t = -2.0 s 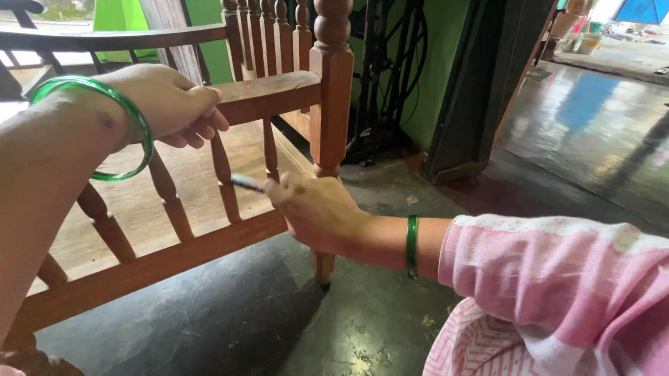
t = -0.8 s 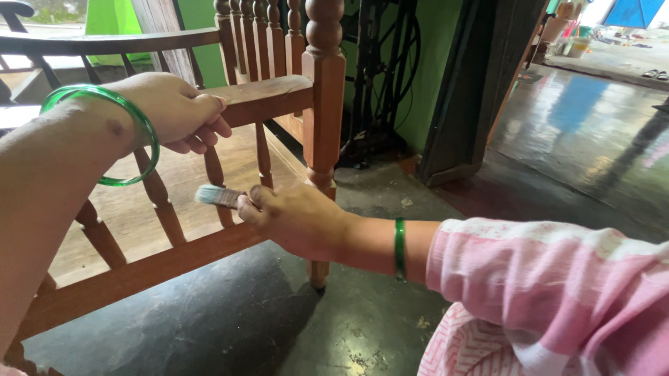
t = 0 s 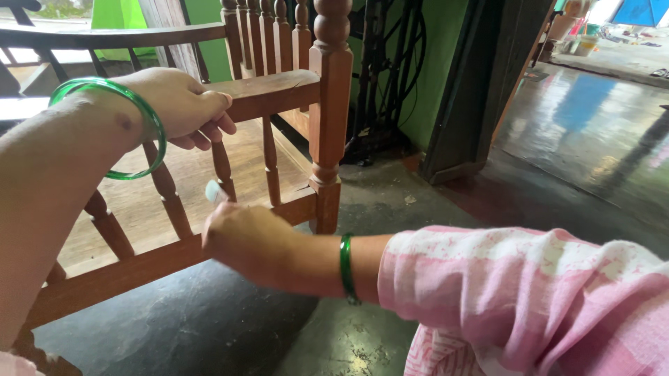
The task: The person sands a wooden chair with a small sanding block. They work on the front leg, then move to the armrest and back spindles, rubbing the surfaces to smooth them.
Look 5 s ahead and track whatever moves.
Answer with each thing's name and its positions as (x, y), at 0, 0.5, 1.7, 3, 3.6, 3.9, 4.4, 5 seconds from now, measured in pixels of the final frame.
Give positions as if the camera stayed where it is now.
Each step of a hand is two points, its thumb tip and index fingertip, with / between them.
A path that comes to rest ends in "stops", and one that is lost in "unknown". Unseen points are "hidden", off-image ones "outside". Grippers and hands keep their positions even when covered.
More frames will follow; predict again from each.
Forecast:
small paintbrush with pale blue-green bristles: (218, 195) (230, 190) (250, 199) (309, 110) (290, 145) (293, 150) (316, 128) (300, 160)
left hand: (229, 96)/(228, 132) (229, 98)/(232, 133) (242, 106)/(240, 139) (253, 101)/(247, 132) stops
right hand: (241, 238)/(235, 232) (260, 196)/(240, 178) (286, 199)/(262, 183) (339, 132)/(332, 113) (304, 149)/(304, 151) (305, 148)/(305, 147) (314, 137)/(306, 137) (319, 167)/(317, 161)

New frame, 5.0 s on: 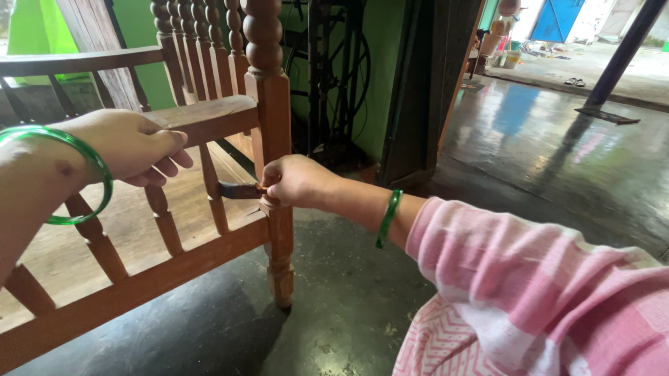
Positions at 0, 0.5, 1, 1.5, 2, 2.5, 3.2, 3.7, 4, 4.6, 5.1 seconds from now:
small paintbrush with pale blue-green bristles: (247, 191) (228, 153) (214, 191) (252, 198) (257, 184) (233, 195) (207, 214) (210, 203) (213, 206) (255, 194) (243, 203)
left hand: (186, 136)/(184, 166) (182, 138)/(181, 166) (184, 140)/(181, 168) (180, 137)/(178, 167) (178, 139)/(177, 168) (177, 143)/(176, 172) (179, 148)/(179, 174) (178, 146)/(179, 173) (182, 148)/(182, 173) stops
right hand: (266, 197)/(265, 191) (254, 177)/(223, 154) (245, 188)/(233, 186) (274, 192)/(273, 196) (269, 193)/(277, 191) (248, 197)/(245, 193) (243, 200)/(236, 198) (230, 210)/(233, 209) (240, 206)/(239, 205) (270, 202)/(280, 200) (257, 203)/(257, 204)

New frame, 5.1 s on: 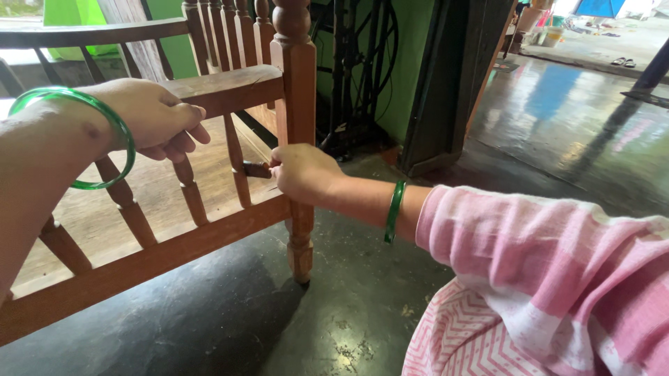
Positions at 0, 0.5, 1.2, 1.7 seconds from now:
small paintbrush with pale blue-green bristles: (260, 170) (258, 161) (228, 183) (219, 179)
right hand: (275, 171)/(275, 172) (271, 165)/(273, 170) (267, 197)/(250, 186) (236, 207)/(233, 200)

